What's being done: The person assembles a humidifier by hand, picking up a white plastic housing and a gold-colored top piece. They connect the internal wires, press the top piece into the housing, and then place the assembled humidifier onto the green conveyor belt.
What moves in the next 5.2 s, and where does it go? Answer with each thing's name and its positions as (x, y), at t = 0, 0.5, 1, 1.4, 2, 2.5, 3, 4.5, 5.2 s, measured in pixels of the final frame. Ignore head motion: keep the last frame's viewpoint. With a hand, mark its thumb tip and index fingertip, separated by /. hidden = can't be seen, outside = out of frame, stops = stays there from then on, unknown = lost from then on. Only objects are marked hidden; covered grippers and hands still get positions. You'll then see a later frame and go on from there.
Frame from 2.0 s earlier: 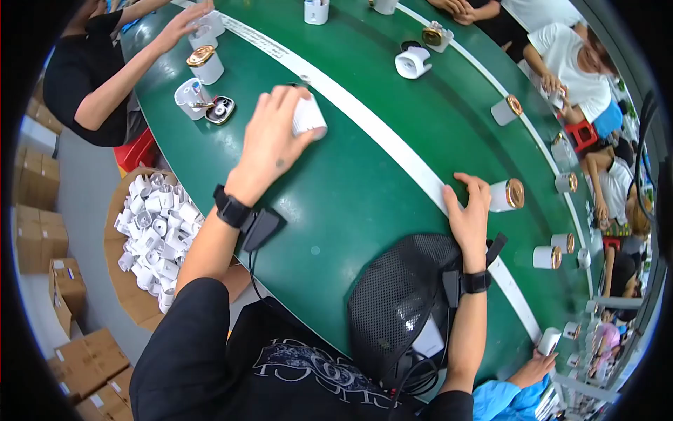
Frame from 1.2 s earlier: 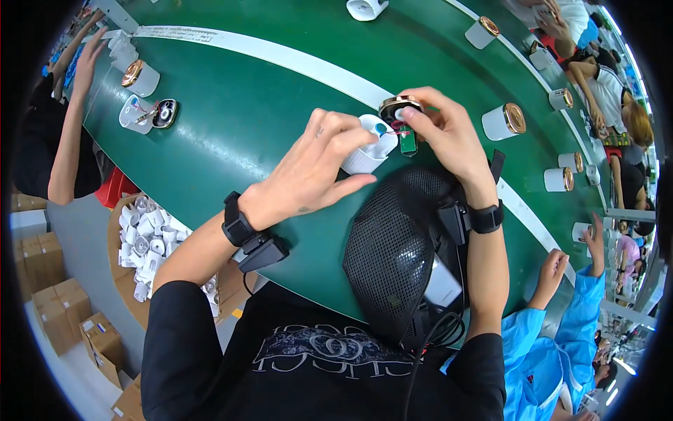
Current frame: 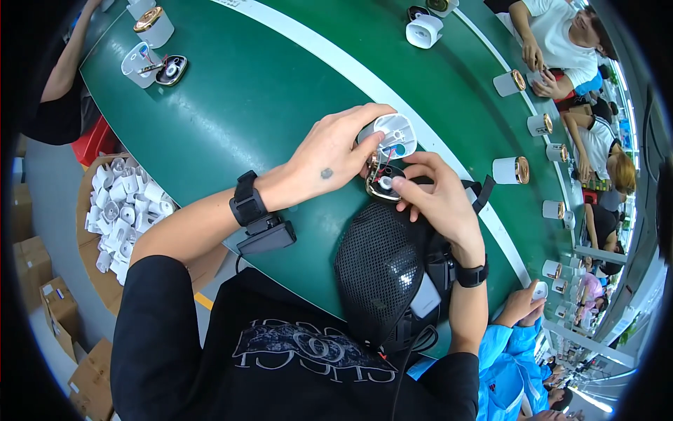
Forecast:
white humidifier housing: (390, 137) (376, 148) (372, 164) (375, 153) (388, 147) (391, 143) (397, 128) (381, 123) (388, 116)
gold humidifier top piece: (385, 181) (389, 183) (393, 177) (412, 151) (409, 130) (413, 133) (423, 112) (416, 106) (424, 97)
left hand: (383, 138)/(390, 119) (365, 138)/(386, 131) (361, 158)/(391, 149) (366, 175)/(395, 140) (391, 144)/(404, 128) (397, 152)/(403, 116) (398, 142)/(404, 123) (390, 118)/(387, 113) (393, 117)/(385, 108)
right hand: (400, 171)/(403, 157) (393, 194)/(391, 186) (396, 177)/(393, 158) (407, 151)/(413, 142) (402, 137)/(409, 113) (410, 149)/(405, 117) (422, 126)/(419, 97) (415, 116)/(418, 83) (421, 109)/(431, 76)

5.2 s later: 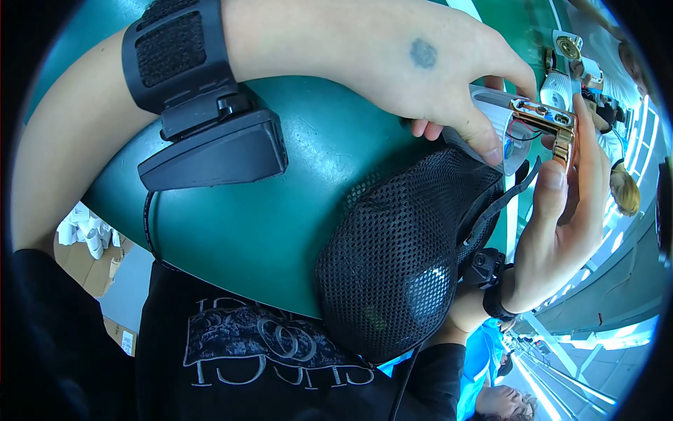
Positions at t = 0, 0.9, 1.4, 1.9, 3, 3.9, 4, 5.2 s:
white humidifier housing: (501, 128) (501, 125) (494, 132) (493, 145) (593, 226) (644, 202) (648, 208) outside
gold humidifier top piece: (560, 132) (558, 128) (545, 137) (530, 151) hidden hidden hidden hidden
left hand: (515, 147)/(492, 102) (522, 144)/(494, 98) (502, 165)/(492, 118) (482, 171)/(489, 101) (633, 204)/(595, 159) unknown
right hand: (553, 154)/(579, 103) (552, 147)/(573, 101) (531, 152)/(560, 100) (499, 181)/(547, 110) (649, 207)/(584, 139) (633, 182)/(622, 137) (632, 188)/(629, 148) (579, 156)/(591, 182)

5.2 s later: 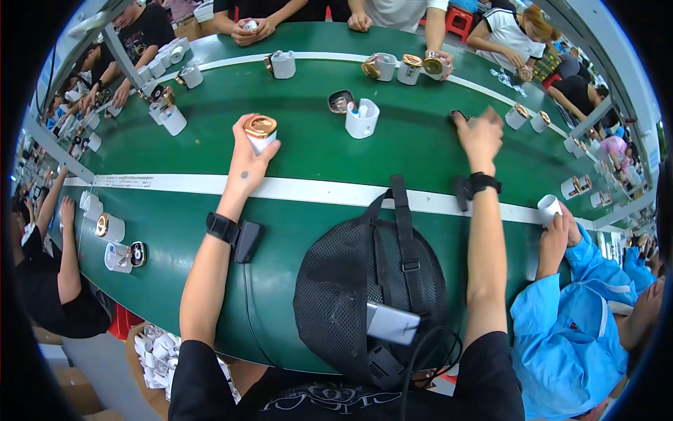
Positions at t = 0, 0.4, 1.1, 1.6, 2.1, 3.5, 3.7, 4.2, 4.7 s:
white humidifier housing: (262, 142) (375, 152) stops
gold humidifier top piece: (260, 126) (246, 147) stops
white humidifier housing: hidden (458, 121) (324, 242) (325, 227) (341, 234) (319, 226) (320, 225) (324, 222) (333, 222)
gold humidifier top piece: (456, 118) (424, 151) (366, 210) (377, 209) (363, 192) (355, 189) (350, 191) (345, 191) (343, 196)
left hand: (281, 138)/(256, 110) (271, 171)/(249, 140) (344, 267)/(341, 208) (342, 256)/(335, 197) (343, 255)/(345, 198) (351, 244)/(342, 207) stops
right hand: (458, 116)/(488, 107) (442, 127)/(474, 111) (354, 191)/(341, 188) (365, 233)/(361, 204) (366, 184)/(356, 189) (330, 212)/(345, 173) (324, 213)/(342, 172) (318, 207)/(339, 173) (322, 217)/(340, 172)

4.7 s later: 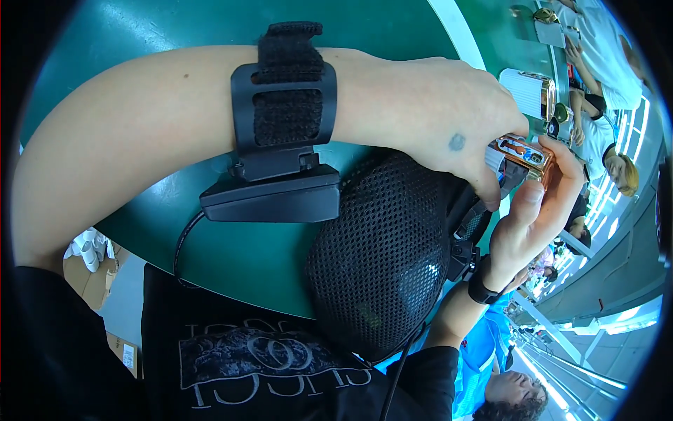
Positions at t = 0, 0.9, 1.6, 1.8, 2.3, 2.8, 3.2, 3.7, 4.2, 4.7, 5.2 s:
white humidifier housing: (501, 166) (424, 131) (528, 108) stops
gold humidifier top piece: (532, 160) (452, 129) (549, 128) stops
white humidifier housing: (552, 124) (552, 124) (539, 184) (514, 152) (453, 146) (461, 165) (468, 173) (474, 176) (472, 174) (478, 175) (484, 179)
gold humidifier top piece: (562, 105) (562, 105) (566, 154) (560, 139) (515, 161) (535, 179) (542, 186) (531, 192) (510, 192) (518, 193) (525, 187)
left hand: (485, 201)/(489, 136) (533, 139)/(498, 119) (508, 212)/(573, 173) (503, 214)/(545, 136) (437, 186)/(495, 119) (442, 205)/(498, 138) (461, 211)/(485, 136) (453, 212)/(480, 149) (450, 199)/(479, 144) (448, 195)/(482, 140) (454, 184)/(505, 136)
right hand: (531, 178)/(548, 138) (493, 165)/(546, 104) (557, 186)/(550, 198) (552, 213)/(530, 193) (557, 156)/(504, 123) (574, 192)/(527, 143) (560, 223)/(534, 148) (514, 205)/(526, 158) (473, 182)/(506, 147) (486, 195)/(515, 153) (464, 213)/(531, 197)

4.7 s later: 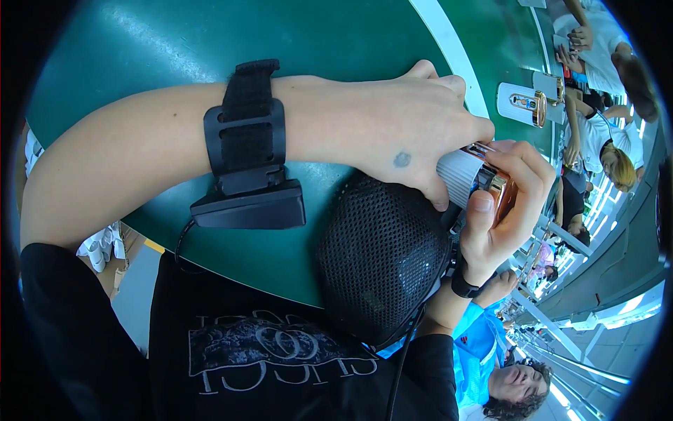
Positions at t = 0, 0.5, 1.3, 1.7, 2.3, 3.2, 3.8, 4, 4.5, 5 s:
white humidifier housing: (463, 176) (471, 175) (550, 162) (592, 155) (609, 159) outside outside stops
gold humidifier top piece: (497, 189) (508, 181) (541, 133) (593, 201) (600, 195) outside outside stops
white humidifier housing: hidden hidden (536, 25) (536, 25) (536, 25) (536, 25) (507, 60) (462, 84) (445, 116) (451, 120)
gold humidifier top piece: hidden hidden (556, 19) (556, 19) (556, 19) (556, 19) (544, 40) (517, 64) (531, 119) (529, 99)
left hand: (433, 195)/(465, 142) (438, 184)/(486, 138) (503, 183)/(492, 132) (552, 205)/(589, 139) (609, 160)/(590, 104) outside (469, 51)/outside (436, 126)/(463, 52) (402, 145)/(452, 84) (450, 109)/(444, 88)
right hand: (465, 192)/(495, 153) (445, 210)/(510, 193) (434, 187)/(543, 73) (596, 160)/(552, 81) (608, 175)/(592, 115) (510, 38)/(532, 55) (502, 55)/(509, 60) (514, 102)/(478, 81) (502, 101)/(494, 72) (527, 121)/(490, 65)

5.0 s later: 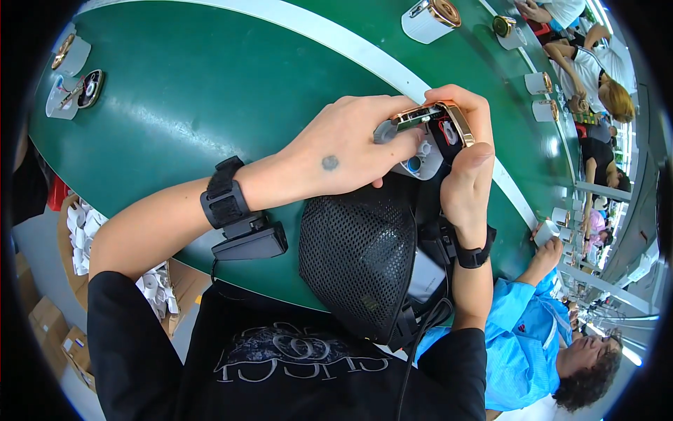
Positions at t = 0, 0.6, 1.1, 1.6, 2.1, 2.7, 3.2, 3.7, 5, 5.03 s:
white humidifier housing: (419, 156) (403, 147) (397, 148) (398, 145) (399, 142) (390, 143) (373, 151) (396, 137) (426, 95) (430, 94)
gold humidifier top piece: (449, 124) (440, 130) (432, 134) (436, 132) (440, 128) (439, 124) (427, 133) (426, 137) (437, 129) (433, 124)
left hand: (421, 143)/(418, 124) (419, 178)/(427, 121) (427, 179)/(424, 129) unknown
right hand: (465, 135)/(434, 96) (452, 150)/(443, 102) (444, 157)/(444, 103) (442, 153)/(447, 100) (445, 152)/(452, 98) (443, 144)/(450, 91) (439, 153)/(443, 105) (424, 149)/(431, 107) (435, 130)/(430, 75) (436, 123)/(429, 72)

